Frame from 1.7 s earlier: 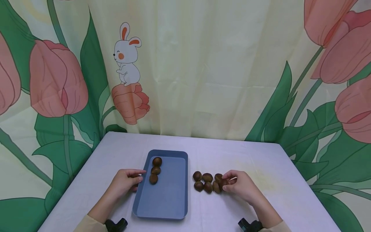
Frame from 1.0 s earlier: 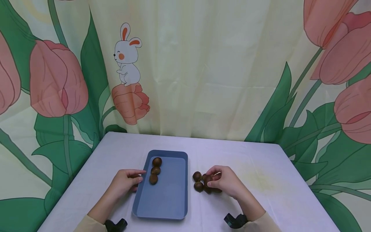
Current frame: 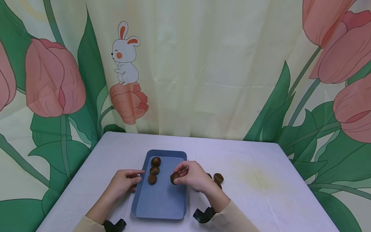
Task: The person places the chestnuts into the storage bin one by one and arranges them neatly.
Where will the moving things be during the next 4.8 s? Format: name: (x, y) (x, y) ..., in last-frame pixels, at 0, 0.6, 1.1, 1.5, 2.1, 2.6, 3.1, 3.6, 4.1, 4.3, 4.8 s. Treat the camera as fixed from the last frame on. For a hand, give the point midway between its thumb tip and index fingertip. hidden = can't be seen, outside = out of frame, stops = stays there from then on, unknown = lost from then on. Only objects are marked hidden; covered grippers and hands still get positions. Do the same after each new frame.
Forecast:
brown chestnut: (174, 179) (160, 180) (159, 186) (160, 188) (157, 189) (154, 191) stops
right hand: (176, 179) (161, 180) (159, 187) (161, 190) (162, 190) (161, 194) (157, 196) (162, 192) (174, 185) (181, 182) (196, 177)

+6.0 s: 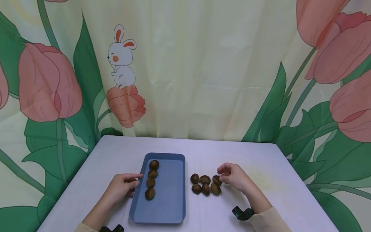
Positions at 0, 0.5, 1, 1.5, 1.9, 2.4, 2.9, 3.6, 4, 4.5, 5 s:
brown chestnut: (217, 180) (217, 180) (216, 179) (215, 178) (215, 178) (213, 174) (203, 176) (175, 185) (165, 192) (158, 203) (154, 206)
right hand: (221, 177) (219, 180) (220, 179) (219, 179) (218, 179) (217, 174) (206, 174) (178, 184) (167, 191) (161, 202) (156, 206)

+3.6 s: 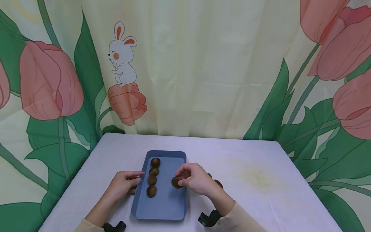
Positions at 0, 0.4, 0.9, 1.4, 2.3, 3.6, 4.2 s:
brown chestnut: (176, 182) (166, 190) (159, 200) (155, 203) (148, 201) stops
right hand: (179, 181) (168, 189) (162, 200) (158, 203) (154, 201) (177, 184) (203, 179)

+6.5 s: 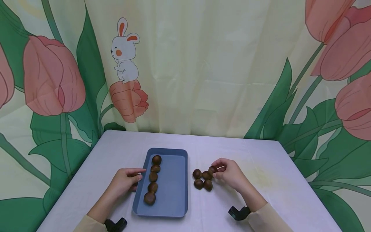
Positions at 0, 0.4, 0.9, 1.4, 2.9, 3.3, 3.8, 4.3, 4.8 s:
brown chestnut: (213, 171) (206, 165) (190, 159) (176, 157) (171, 163) stops
right hand: (215, 172) (207, 165) (190, 159) (177, 158) (173, 162) (174, 160) (177, 160) (176, 161) (179, 160)

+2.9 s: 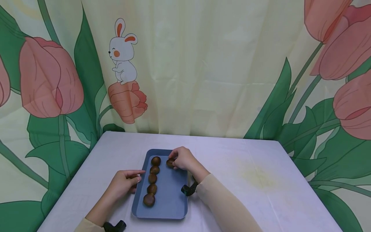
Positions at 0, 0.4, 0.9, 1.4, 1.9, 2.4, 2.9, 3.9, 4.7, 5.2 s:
brown chestnut: (207, 176) (207, 176) (207, 176) (207, 176) (207, 176) (207, 176) (207, 176) (206, 176) (205, 171) (197, 169)
right hand: (173, 163) (173, 161) (176, 161) (175, 162) (179, 161) (186, 159) (200, 163) (208, 176) (207, 172) (200, 169)

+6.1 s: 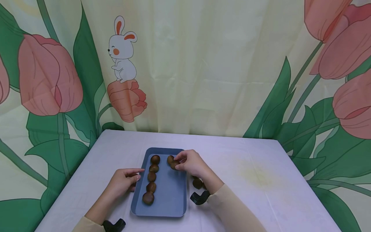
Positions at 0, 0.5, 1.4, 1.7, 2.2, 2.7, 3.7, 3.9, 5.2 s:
right hand: (176, 166) (170, 167) (171, 170) (171, 170) (172, 169) (174, 167) (181, 165) (184, 165) (209, 182)

